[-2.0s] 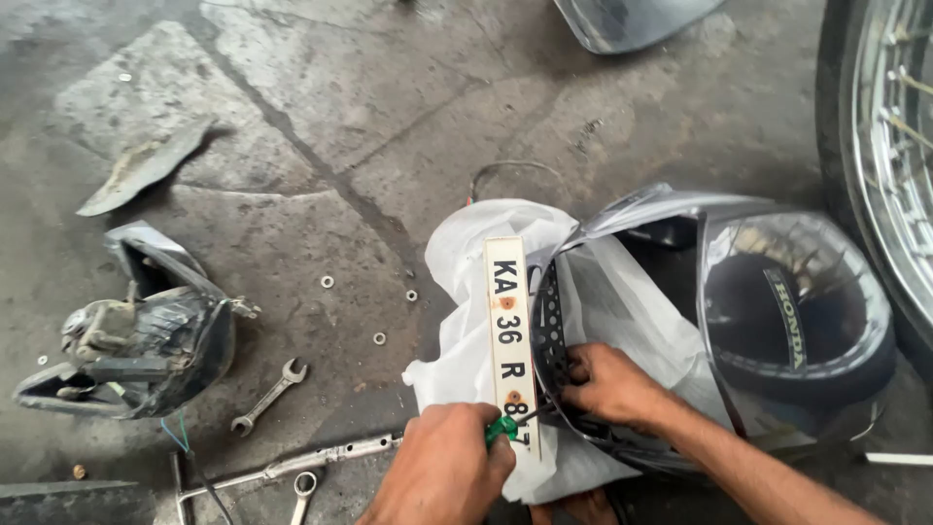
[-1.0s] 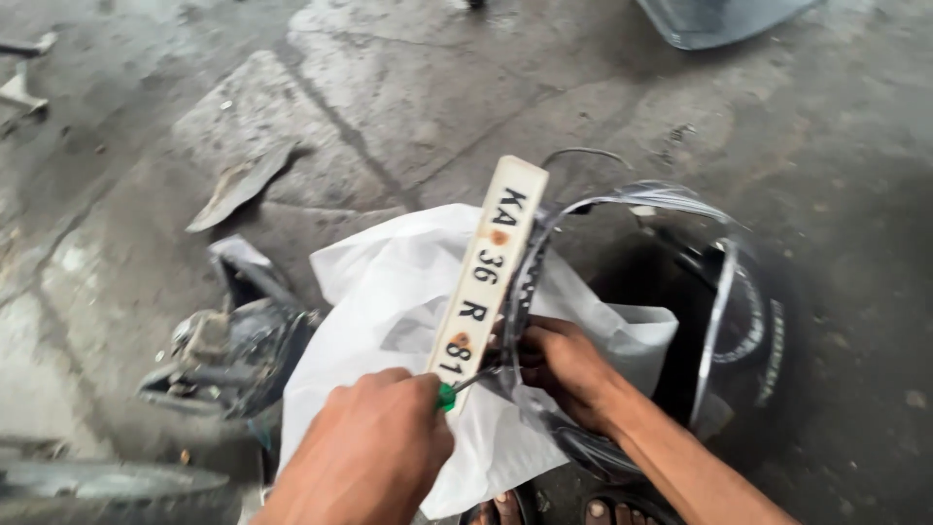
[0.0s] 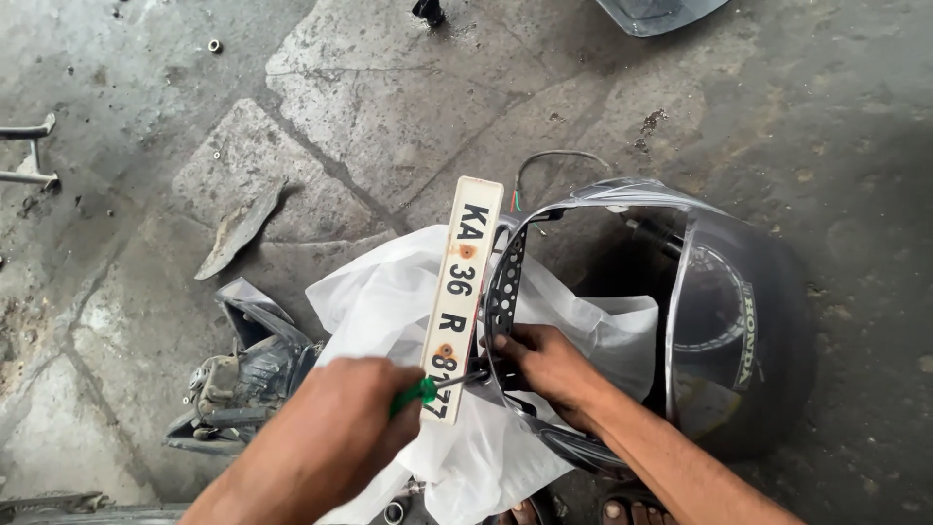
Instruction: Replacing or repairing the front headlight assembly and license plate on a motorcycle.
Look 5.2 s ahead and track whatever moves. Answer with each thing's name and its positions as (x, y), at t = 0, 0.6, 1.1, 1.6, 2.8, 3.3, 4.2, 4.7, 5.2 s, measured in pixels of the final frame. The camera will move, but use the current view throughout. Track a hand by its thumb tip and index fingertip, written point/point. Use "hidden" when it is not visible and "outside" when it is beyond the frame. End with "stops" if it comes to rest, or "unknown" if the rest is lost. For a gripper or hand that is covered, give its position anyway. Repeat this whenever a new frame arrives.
black Honda headlight cowl with license plate: (641, 328) (636, 319) (638, 324) (639, 323) (600, 308) (605, 312) (626, 311) (626, 310) (613, 304)
green-handled screwdriver: (426, 389) (427, 382) (432, 368) (431, 374) hidden hidden hidden hidden hidden
left hand: (419, 411)/(420, 392) (415, 410)/(397, 381) (412, 400)/(386, 391) (397, 397)/(405, 380) (407, 393)/(394, 386) (408, 408)/(390, 387) (421, 401)/(407, 375) (412, 387)/(407, 383) (427, 398)/(422, 389)
right hand: (493, 337)/(481, 352) (491, 332)/(483, 351) (491, 333)/(481, 344) (491, 333)/(480, 344) (494, 327)/(487, 335) (496, 327)/(487, 333) (493, 333)/(486, 336) (496, 332)/(495, 337) (504, 328)/(499, 328)

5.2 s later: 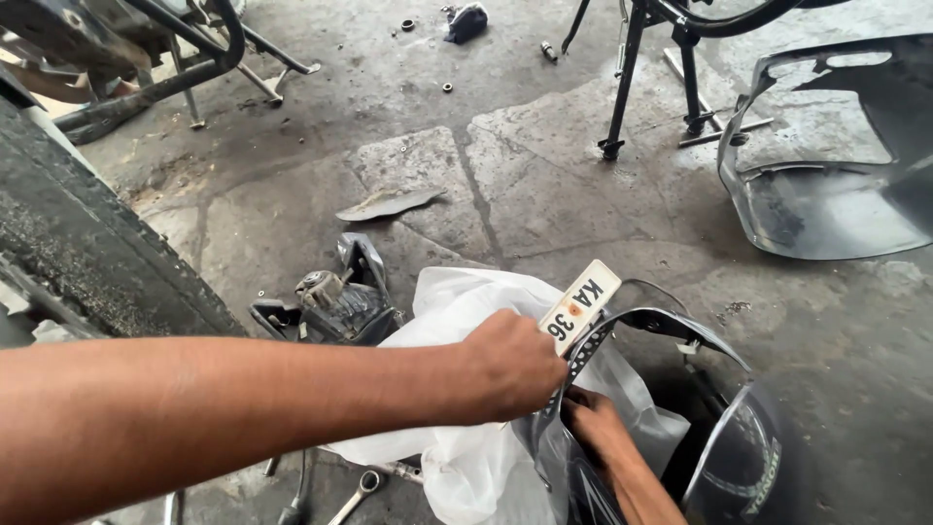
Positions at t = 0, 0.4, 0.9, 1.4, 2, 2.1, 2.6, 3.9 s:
black Honda headlight cowl with license plate: (668, 426) (673, 424) (670, 419) (684, 415) (687, 430) (674, 420) (683, 427) (678, 436)
left hand: (533, 394)/(527, 388) (530, 387)/(515, 395) (514, 404)/(496, 409) (470, 427)/(465, 424) (470, 434)/(464, 446) (469, 449)/(462, 448) (481, 433)/(470, 457) (485, 432)/(483, 430)
right hand: (562, 399)/(554, 398) (563, 397)/(555, 394) (558, 398)/(550, 398) (536, 400)/(529, 400) (538, 406)/(532, 407) (530, 408)/(525, 411) (535, 402)/(534, 407) (532, 407)/(535, 411)

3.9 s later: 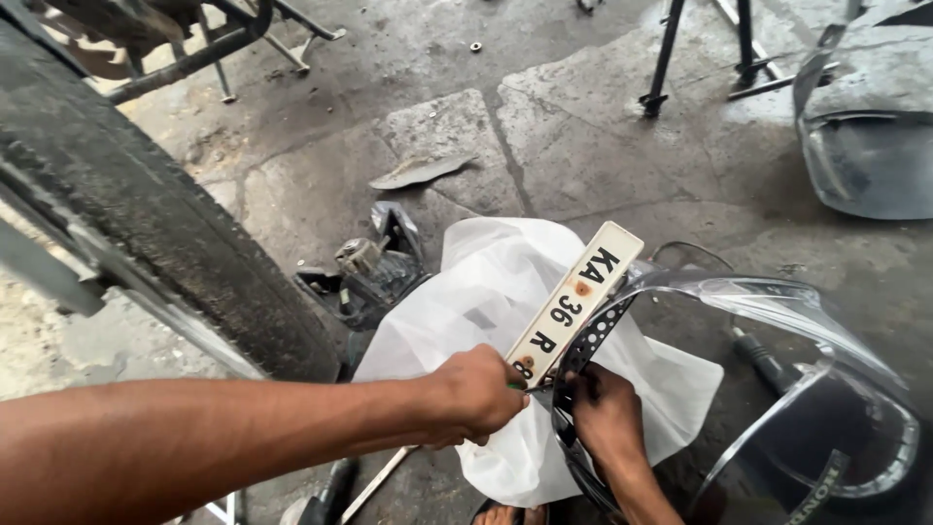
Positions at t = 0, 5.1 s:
black Honda headlight cowl with license plate: (729, 408) (622, 301)
left hand: (528, 394)/(524, 392) (570, 394)/(554, 405)
right hand: (572, 373)/(574, 377) (688, 374)/(684, 370)

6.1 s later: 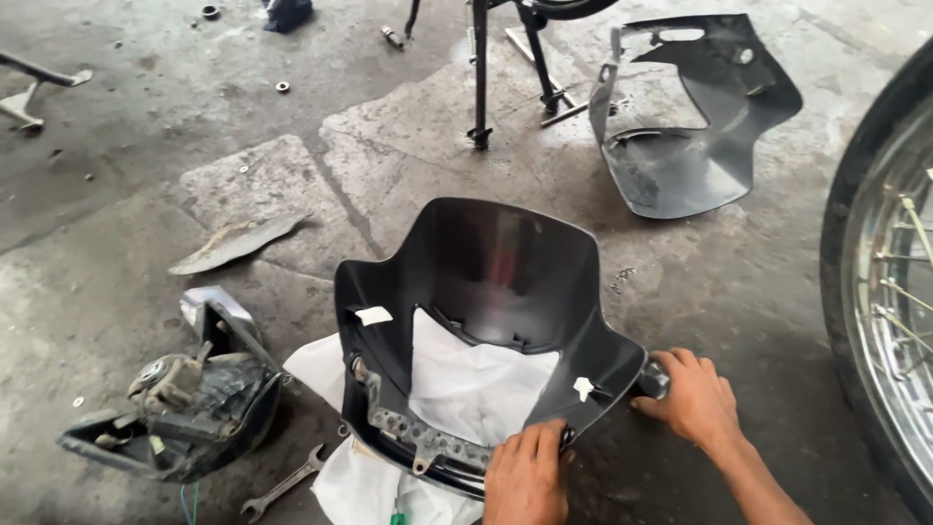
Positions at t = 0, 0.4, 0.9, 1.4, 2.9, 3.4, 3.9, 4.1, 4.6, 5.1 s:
black Honda headlight cowl with license plate: (488, 347) (499, 356) (499, 356) (499, 356) (499, 356) (504, 332) (507, 326) (508, 324) (509, 330) (498, 332)
turn signal indicator with wire: (655, 379) (806, 463) outside outside (623, 496) (687, 511) hidden hidden hidden hidden
left hand: (569, 459)/(558, 421) (608, 513)/(580, 456) (700, 489)/(715, 487) (513, 503)/(540, 517) (595, 513)/(601, 513) (534, 439)/(534, 417) (559, 461)/(561, 432) (561, 462)/(561, 430) (570, 456)/(574, 430) (545, 426)/(539, 420)
right hand: (639, 404)/(654, 354) (789, 479)/(840, 448) outside/(807, 417) (695, 519)/(676, 477) unknown

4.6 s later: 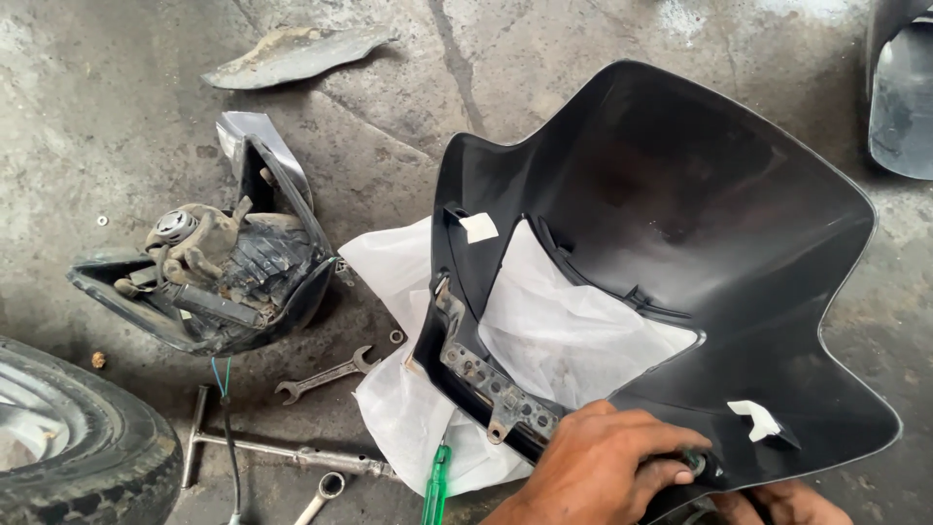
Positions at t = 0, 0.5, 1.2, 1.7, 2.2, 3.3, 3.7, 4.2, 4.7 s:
black Honda headlight cowl with license plate: (649, 289) (633, 288) (629, 288) (629, 288) (629, 288) (614, 277) (620, 293) (626, 297) (618, 278)
turn signal indicator with wire: hidden hidden (793, 512) outside (748, 519) (737, 524) (703, 501) (723, 503) (714, 495)
left hand: (685, 475)/(698, 442) (662, 428)/(654, 416) (639, 402)/(626, 359) (531, 362)/(527, 335) (575, 431)/(558, 381) (642, 438)/(651, 421) (673, 458)/(666, 434) (670, 466)/(670, 444) (670, 458)/(669, 432)
right hand: (724, 476)/(731, 452) outside/(753, 478) (782, 522)/(772, 475) outside/(813, 490) outside/(702, 467) (735, 519)/(687, 452) outside/(715, 443) (685, 500)/(711, 444) (675, 490)/(705, 447)

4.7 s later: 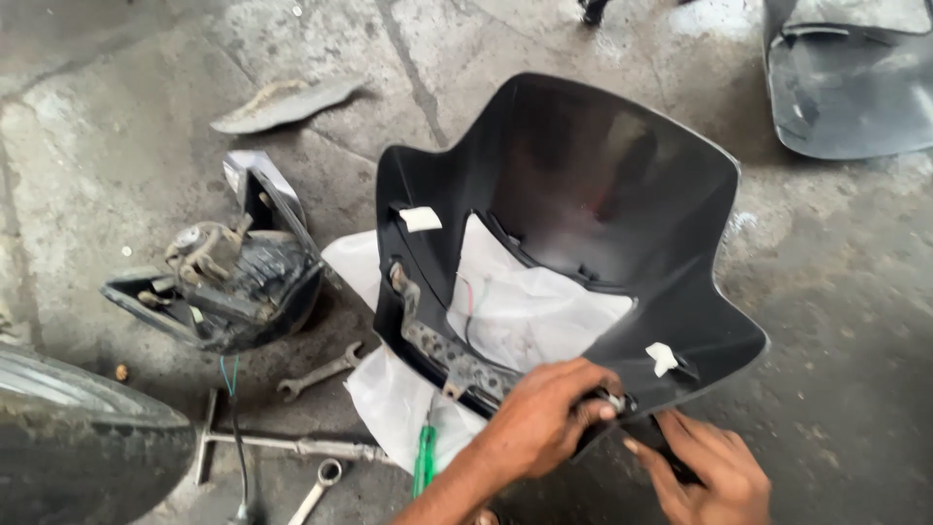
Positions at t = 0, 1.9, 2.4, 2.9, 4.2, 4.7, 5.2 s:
black Honda headlight cowl with license plate: (561, 262) (642, 322) (602, 371) hidden (563, 328) stops
small metal nut: hidden hidden hidden hidden (379, 462) (385, 444) (413, 430)
left hand: (615, 412)/(615, 391) (593, 424)/(605, 415) outside unknown

